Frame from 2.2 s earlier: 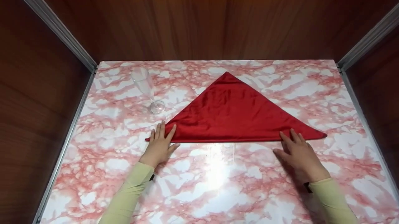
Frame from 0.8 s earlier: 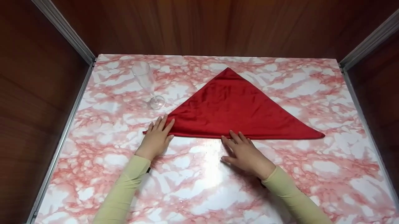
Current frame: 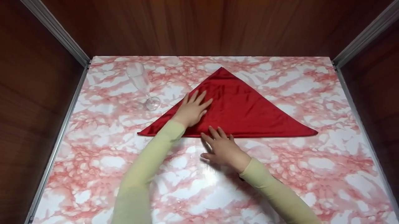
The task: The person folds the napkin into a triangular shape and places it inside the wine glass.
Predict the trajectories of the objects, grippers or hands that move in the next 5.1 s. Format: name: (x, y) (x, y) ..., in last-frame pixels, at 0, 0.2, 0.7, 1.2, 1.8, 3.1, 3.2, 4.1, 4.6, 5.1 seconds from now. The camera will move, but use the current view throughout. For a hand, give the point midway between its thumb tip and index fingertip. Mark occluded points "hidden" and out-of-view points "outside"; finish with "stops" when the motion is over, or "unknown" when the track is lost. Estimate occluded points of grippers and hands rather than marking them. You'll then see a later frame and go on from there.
red satin napkin: (224, 110) (224, 110) (224, 110) (223, 107) (220, 104) (214, 103) stops
left hand: (212, 104) (216, 98) (210, 97) (206, 95) (199, 98) (203, 96) (202, 96) (197, 101) (195, 104) (193, 97)

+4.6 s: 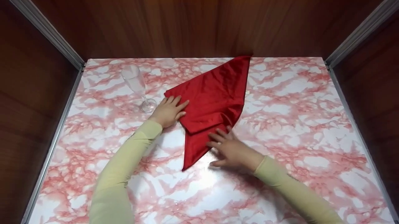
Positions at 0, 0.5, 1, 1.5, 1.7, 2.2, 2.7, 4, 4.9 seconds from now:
red satin napkin: (213, 103) (211, 103) (212, 102) (212, 102) (212, 102) (214, 104) (217, 108) (222, 112) (225, 112)
left hand: (191, 105) (189, 99) (187, 97) (187, 97) (187, 98) (188, 104) (190, 116) (201, 147) (213, 151)
right hand: (211, 153) (186, 156) (185, 155) (187, 156) (189, 157) (203, 162) (227, 165) (267, 139) (266, 136)

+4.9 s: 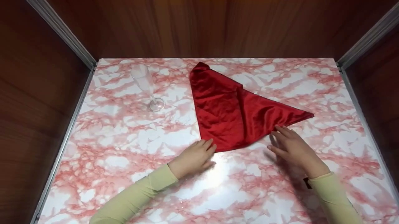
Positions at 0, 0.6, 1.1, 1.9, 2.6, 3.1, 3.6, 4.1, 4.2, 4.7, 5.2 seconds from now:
left hand: (219, 151) (204, 110) (206, 108) (204, 122) (204, 128) (188, 106) (184, 103) (188, 103) (194, 107) unknown

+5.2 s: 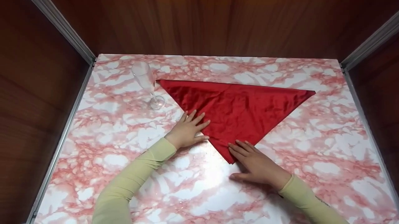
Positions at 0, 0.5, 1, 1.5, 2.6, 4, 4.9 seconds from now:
right hand: (233, 160) (237, 144) (233, 126) (238, 98) (289, 93) unknown

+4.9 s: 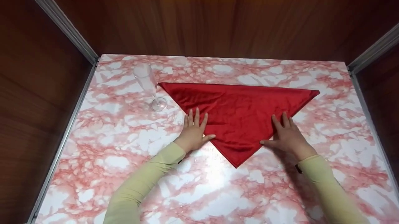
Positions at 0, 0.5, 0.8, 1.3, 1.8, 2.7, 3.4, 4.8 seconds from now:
left hand: (214, 122) (211, 121) (226, 141) (236, 164) (234, 162) (233, 154) stops
right hand: (270, 126) (264, 125) (254, 137) (241, 160) (239, 160) (239, 155) (241, 154) (240, 151)

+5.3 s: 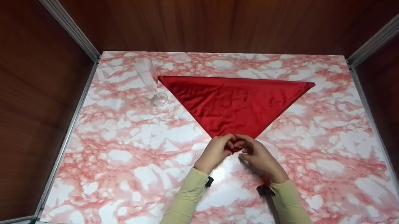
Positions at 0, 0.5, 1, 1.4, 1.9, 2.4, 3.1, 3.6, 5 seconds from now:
left hand: (236, 145) (236, 143) (236, 145) (235, 139) (234, 139) (233, 140) (234, 139) (235, 134) (233, 128)
right hand: (240, 144) (239, 141) (237, 140) (239, 139) (241, 143) (240, 141) (239, 139) (240, 135) (239, 134)

